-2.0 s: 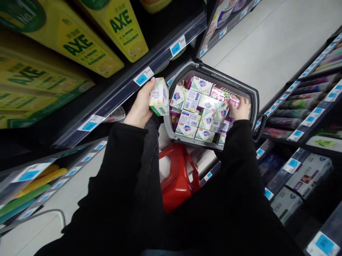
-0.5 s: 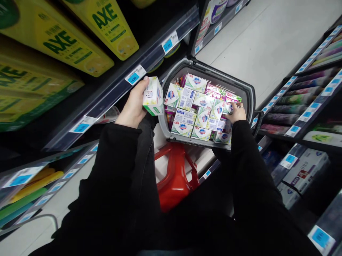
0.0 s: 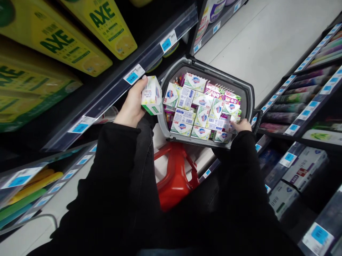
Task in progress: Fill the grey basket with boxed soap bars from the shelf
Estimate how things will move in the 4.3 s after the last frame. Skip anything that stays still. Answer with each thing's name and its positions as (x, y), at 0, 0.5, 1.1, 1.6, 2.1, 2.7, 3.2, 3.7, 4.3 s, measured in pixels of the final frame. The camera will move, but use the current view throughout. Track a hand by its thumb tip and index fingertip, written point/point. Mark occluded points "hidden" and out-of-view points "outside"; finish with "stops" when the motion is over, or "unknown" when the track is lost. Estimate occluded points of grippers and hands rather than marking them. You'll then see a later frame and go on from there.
white and green soap box: (152, 95) (153, 96) (152, 95) (153, 95) (167, 105) (169, 105) (196, 117) (199, 120) (201, 123)
left hand: (147, 76)/(153, 82) (147, 76)/(153, 81) (146, 77)/(152, 80) (147, 76)/(154, 82) (168, 92)/(169, 95) (174, 97)/(176, 102) (205, 116)/(205, 112) unknown
right hand: (230, 122)/(239, 120) (228, 124)/(229, 127) (233, 109)/(236, 105) (232, 109)/(235, 106) (228, 110)/(234, 106) (225, 111)/(233, 111) (216, 117)/(237, 110) (218, 117)/(236, 111) (215, 141)/(220, 141)

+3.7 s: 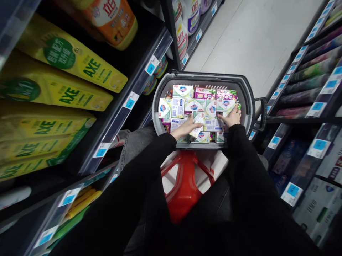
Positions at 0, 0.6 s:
right hand: (217, 116)/(236, 105) (219, 142)/(226, 141)

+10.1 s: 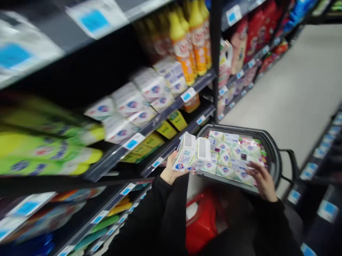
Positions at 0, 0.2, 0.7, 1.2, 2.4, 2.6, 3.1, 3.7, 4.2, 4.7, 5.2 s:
white and green soap box: (203, 150) (227, 177) (230, 178) (251, 134) (248, 138) stops
white and green soap box: (183, 160) (212, 167) (216, 167) (205, 155) (215, 163) (224, 188) (274, 161) (269, 158) (268, 158) (264, 156) (264, 158)
white and green soap box: (189, 143) (217, 176) (224, 174) (211, 159) (219, 171) (221, 198) (207, 163) (207, 162) (208, 162) (208, 162) (212, 166)
left hand: (176, 152)/(191, 153) (208, 168)/(215, 166) (213, 170)/(219, 169) (201, 156)/(213, 154) (212, 168)/(217, 164) (219, 193)/(222, 187) (216, 163)/(216, 163) (219, 166)/(219, 167) (219, 168)/(220, 169) (216, 164)/(217, 164) (207, 161)/(205, 156)
right hand: (254, 177)/(247, 160) (239, 200)/(239, 169) (237, 189)/(231, 169) (257, 142)/(257, 132) (245, 142)/(245, 139) (227, 194)/(225, 185) (273, 162)/(276, 167) (270, 161)/(273, 163) (273, 160)/(271, 161) (264, 156)/(267, 148) (261, 165)/(264, 148)

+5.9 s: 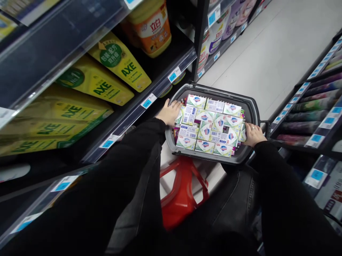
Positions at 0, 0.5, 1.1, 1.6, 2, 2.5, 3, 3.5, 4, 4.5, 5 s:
white and green soap box: hidden hidden hidden hidden hidden hidden (54, 126) (174, 150) (177, 133) stops
left hand: (176, 122)/(182, 104) (181, 123)/(184, 105) (182, 124)/(185, 108) (181, 123)/(186, 107) (130, 157)/(137, 138) unknown
right hand: (242, 139)/(245, 122) (243, 141)/(244, 122) (241, 141)/(244, 122) (239, 141)/(246, 127) (237, 177)/(237, 174) (254, 182)/(252, 176) (257, 182)/(255, 178) (253, 181)/(252, 177) (253, 178)/(249, 175) stops

